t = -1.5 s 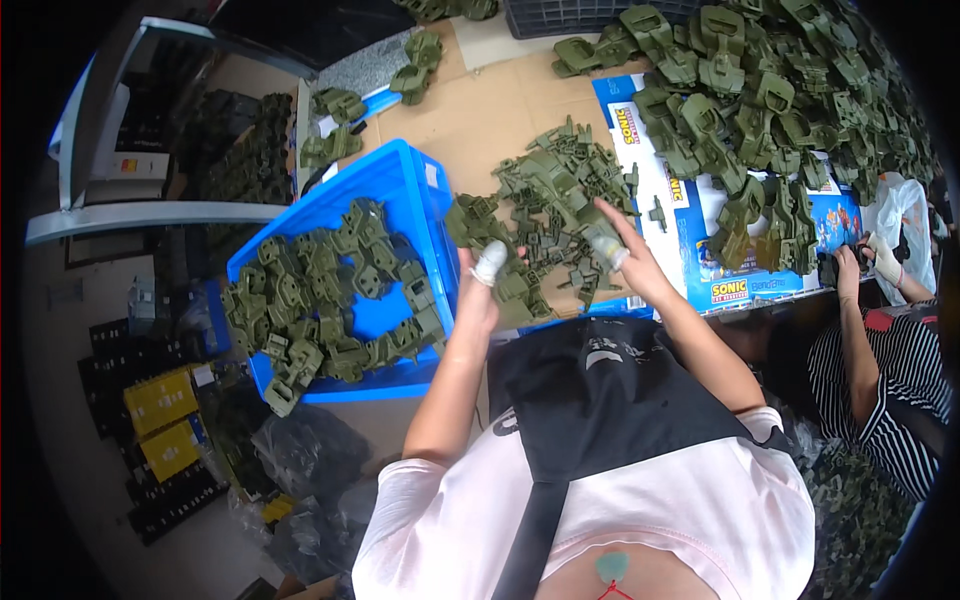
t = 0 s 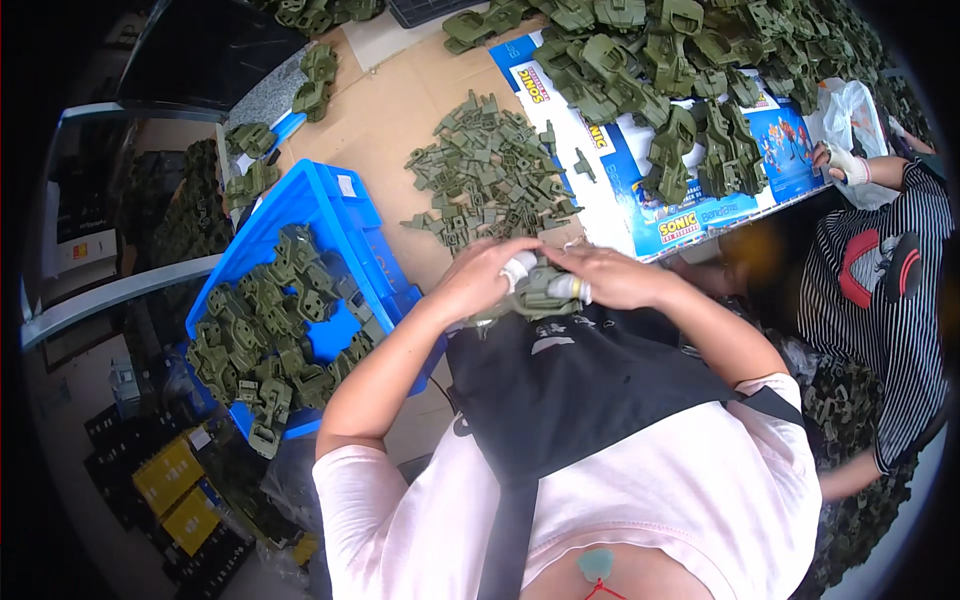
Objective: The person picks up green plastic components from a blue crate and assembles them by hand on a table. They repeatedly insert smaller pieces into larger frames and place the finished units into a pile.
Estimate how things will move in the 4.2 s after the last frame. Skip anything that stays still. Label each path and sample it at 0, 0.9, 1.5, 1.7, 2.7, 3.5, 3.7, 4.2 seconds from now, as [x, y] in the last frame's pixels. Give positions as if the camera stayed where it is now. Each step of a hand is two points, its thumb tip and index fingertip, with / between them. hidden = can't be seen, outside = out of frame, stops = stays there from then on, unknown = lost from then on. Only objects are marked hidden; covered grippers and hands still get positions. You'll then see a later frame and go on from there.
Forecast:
green toy vehicle half shell: [518, 300] [535, 321] [507, 285] [518, 293] [518, 250] hidden hidden hidden
green toy vehicle half shell: [540, 288] [541, 300] [511, 277] [523, 289] [524, 231] hidden hidden hidden
left hand: [528, 277]/[539, 234] [527, 321]/[543, 258] [512, 303]/[499, 237] [513, 311]/[503, 258] [482, 318]/[426, 211] [378, 253]/[325, 225] [325, 337]/[284, 335] [327, 361]/[303, 356]
right hand: [565, 288]/[544, 246] [561, 307]/[546, 274] [527, 307]/[514, 234] [549, 304]/[504, 250] [580, 258]/[578, 170] unknown

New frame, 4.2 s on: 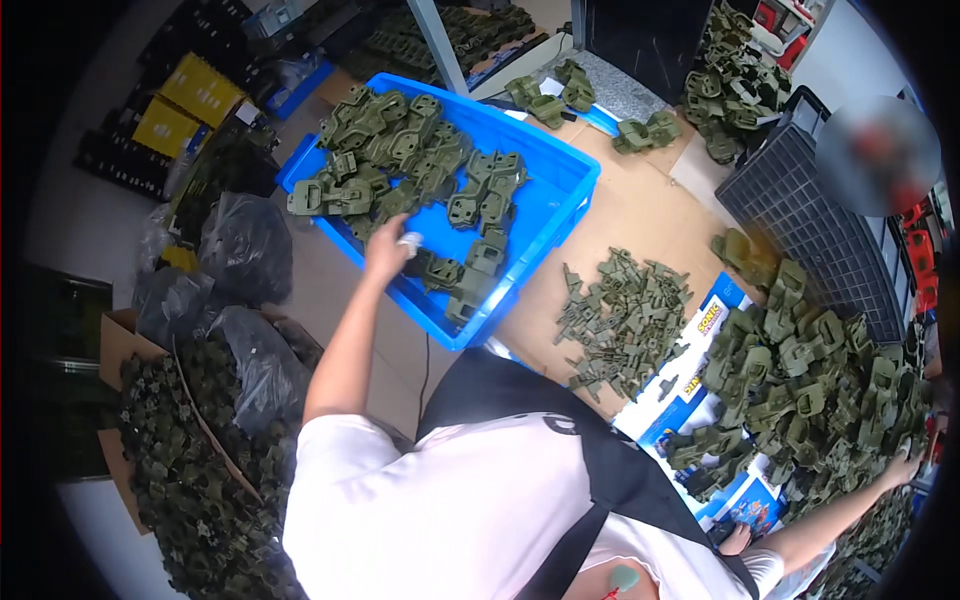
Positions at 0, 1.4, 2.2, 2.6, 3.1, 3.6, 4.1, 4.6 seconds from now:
green toy vehicle half shell: [393, 210] [582, 336] [579, 358] [568, 371] [590, 316] [559, 369] [555, 376] [561, 312]
green toy vehicle half shell: hidden [616, 366] hidden hidden [622, 353] [622, 353] [622, 353] [610, 336]
small green plastic insert: [667, 388] [667, 388] [626, 377] [613, 385] hidden hidden hidden hidden
small green plastic insert: hidden hidden hidden hidden [677, 352] [567, 398] [550, 401] hidden
left hand: [411, 242]/[404, 216] [556, 374]/[581, 311] [588, 371]/[618, 345] [575, 393]/[604, 371] [612, 310]/[618, 297] [586, 342]/[586, 353] [590, 359]/[590, 356] [573, 301]/[575, 282]

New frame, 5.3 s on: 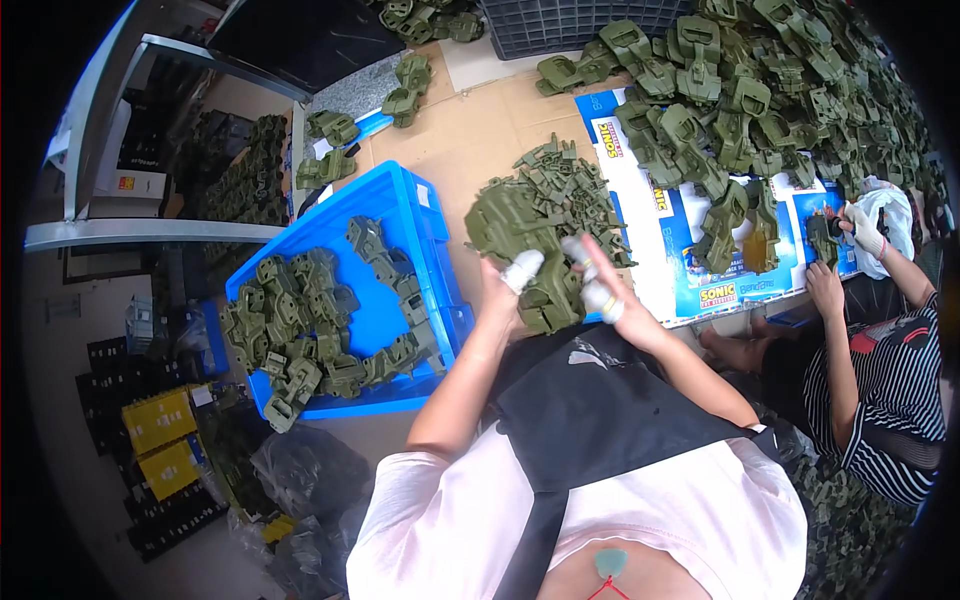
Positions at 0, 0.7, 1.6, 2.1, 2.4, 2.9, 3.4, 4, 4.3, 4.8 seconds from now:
green toy vehicle half shell: [519, 261] [586, 340] [571, 314] [557, 340] [556, 338] [554, 327] [566, 323] [574, 301] [571, 276] [575, 302]
green toy vehicle half shell: [531, 249] [597, 327] [572, 322] [550, 343] [548, 341] [550, 320] [559, 317] [569, 294] [578, 268] [592, 293]
left hand: [538, 257]/[507, 227] [576, 339]/[602, 282] [536, 350]/[533, 280] [534, 321]/[545, 293] [531, 316]/[550, 298] [536, 331]/[545, 288] [546, 342]/[541, 286] [549, 313]/[507, 243] [569, 277]/[553, 219] [533, 338]/[512, 245]
right hand: [582, 298]/[584, 237] [632, 338]/[612, 290] [623, 309]/[624, 250] [559, 363]/[553, 291] [554, 352]/[555, 295] [552, 338]/[549, 295] [569, 327]/[547, 302] [574, 296]/[555, 271] [589, 285]/[592, 196] [615, 323]/[620, 262]

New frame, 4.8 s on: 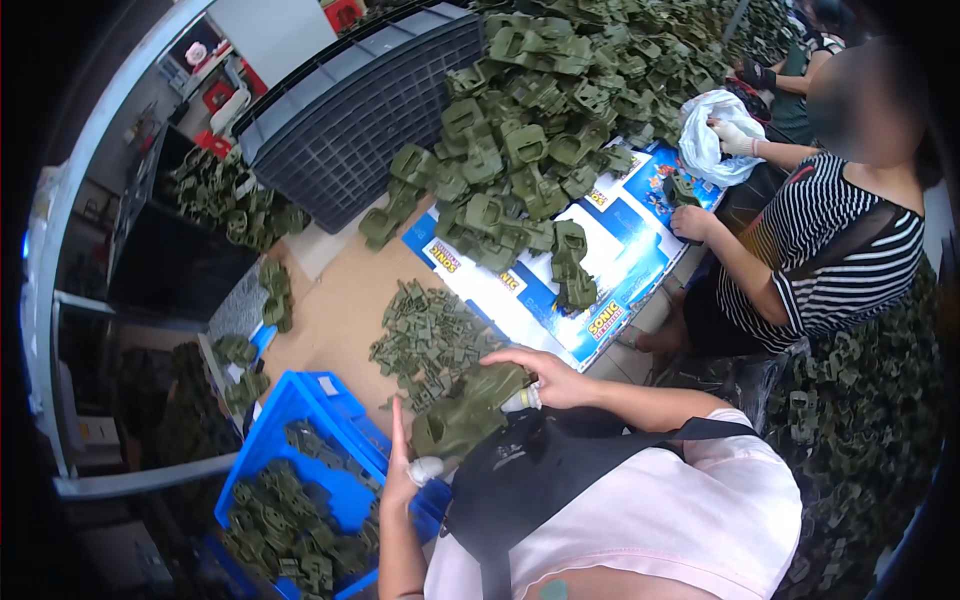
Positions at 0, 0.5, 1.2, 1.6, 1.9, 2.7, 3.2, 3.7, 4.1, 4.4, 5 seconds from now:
green toy vehicle half shell: [468, 415] [496, 340] hidden hidden hidden hidden hidden hidden hidden hidden hidden
green toy vehicle half shell: [468, 405] [497, 330] hidden hidden hidden hidden hidden hidden hidden hidden hidden
green toy vehicle half shell: hidden hidden hidden [308, 598] outside [370, 473] [348, 468] [406, 473] [431, 479] [446, 486] [414, 462]
green toy vehicle half shell: hidden hidden hidden hidden hidden [375, 462] [419, 347] stops
small green plastic insert: hidden hidden hidden hidden hidden hidden hidden [495, 396] [451, 440] [460, 442] hidden
left hand: [453, 459]/[401, 398] [470, 392]/[398, 346] [395, 432]/[359, 419] [306, 562]/[292, 570] [311, 576]/[275, 586] [410, 483]/[361, 470] [389, 478]/[343, 467] [394, 468]/[397, 435] [446, 475]/[430, 433] [462, 479]/[446, 442] [399, 438]/[398, 420]
right hand: [506, 413]/[482, 366] [554, 341]/[537, 295] [627, 83]/[631, 62] [562, 232]/[548, 214] [493, 352]/[469, 337] [414, 495]/[386, 444] [444, 384]/[433, 336] [501, 410]/[506, 403] [473, 441]/[454, 434] [488, 438]/[460, 439] [523, 354]/[513, 345]

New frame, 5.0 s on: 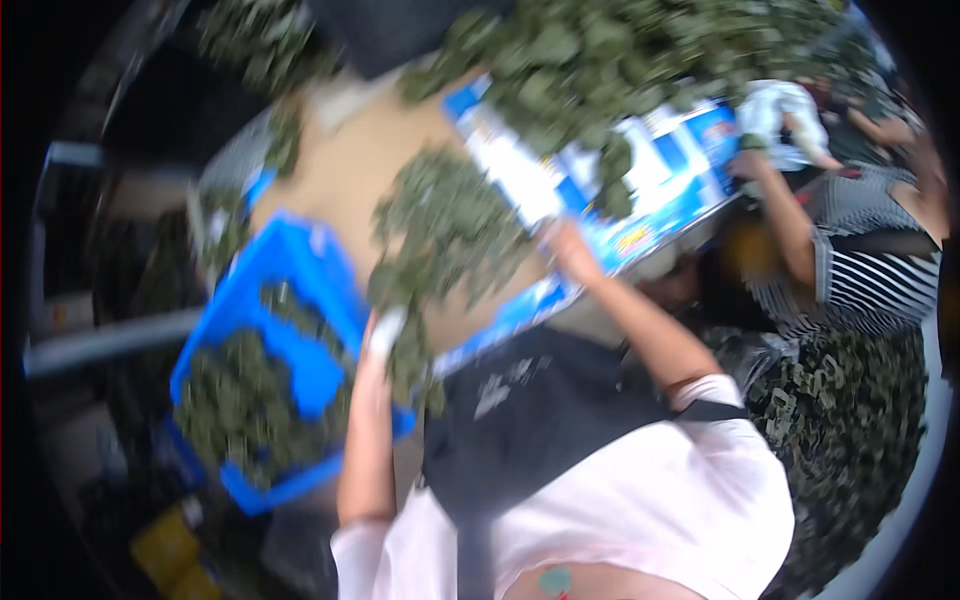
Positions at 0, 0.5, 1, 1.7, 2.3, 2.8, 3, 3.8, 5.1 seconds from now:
green toy vehicle half shell: [405, 337] [448, 301] [481, 309] [428, 296] [433, 267] [430, 282] [466, 275] [521, 353] [474, 273]
green toy vehicle half shell: [440, 201] [440, 201] [440, 201] [440, 201] [436, 251] [434, 269] [467, 282] [525, 338] [479, 257]
small green plastic insert: hidden [521, 237] [505, 323] hidden hidden hidden hidden hidden hidden
left hand: [393, 306]/[394, 289] [428, 274]/[450, 268] [474, 261]/[490, 260] [418, 280]/[426, 272] [450, 260]/[409, 240] [432, 276]/[410, 256] [479, 291]/[421, 232] [511, 360]/[520, 296] [456, 288]/[430, 250]
right hand: [542, 249]/[533, 237] [554, 254]/[527, 242] [548, 319]/[511, 323] [482, 258]/[466, 224] [492, 302]/[479, 245] [494, 300]/[477, 267] [530, 297]/[513, 248] [547, 343]/[526, 314] [486, 269]/[479, 173]

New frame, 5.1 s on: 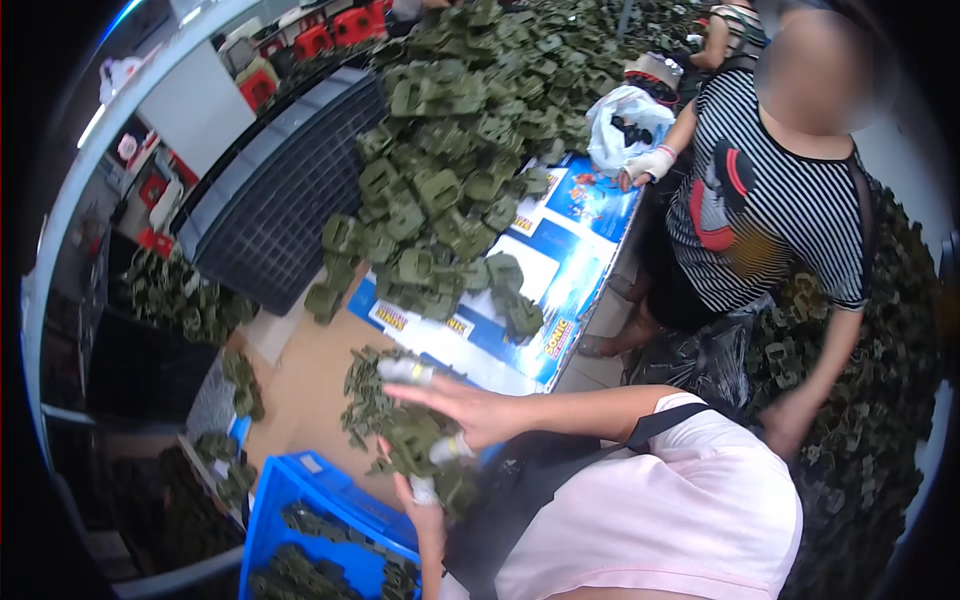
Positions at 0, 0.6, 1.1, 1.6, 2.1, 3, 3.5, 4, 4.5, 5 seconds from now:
green toy vehicle half shell: [429, 459] [488, 453] [473, 448] [500, 376] hidden hidden hidden hidden hidden hidden
green toy vehicle half shell: [426, 447] [484, 445] [470, 438] [500, 365] hidden hidden hidden hidden hidden hidden
green toy vehicle half shell: hidden hidden hidden hidden hidden outside [373, 557] [405, 523] [453, 512] [465, 502]
green toy vehicle half shell: hidden hidden hidden hidden hidden hidden [380, 540] [382, 432] stops
small green plastic insert: hidden hidden hidden hidden hidden hidden hidden [457, 416] [528, 469] [473, 459]
left hand: [428, 467]/[395, 445] [480, 465]/[465, 438] [474, 486]/[410, 442] [493, 416]/[416, 373] [400, 478]/[367, 466] outside [421, 566]/[354, 573] [381, 532]/[401, 507] [435, 501]/[426, 478] [467, 492]/[444, 460]
right hand: [433, 456]/[390, 393] [507, 439]/[470, 433] [521, 430]/[495, 391] [556, 373]/[544, 340] [555, 85]/[562, 67] [401, 541]/[379, 538] [427, 570]/[372, 522] [463, 418]/[450, 410] [531, 460]/[523, 459] [497, 450]/[476, 451]

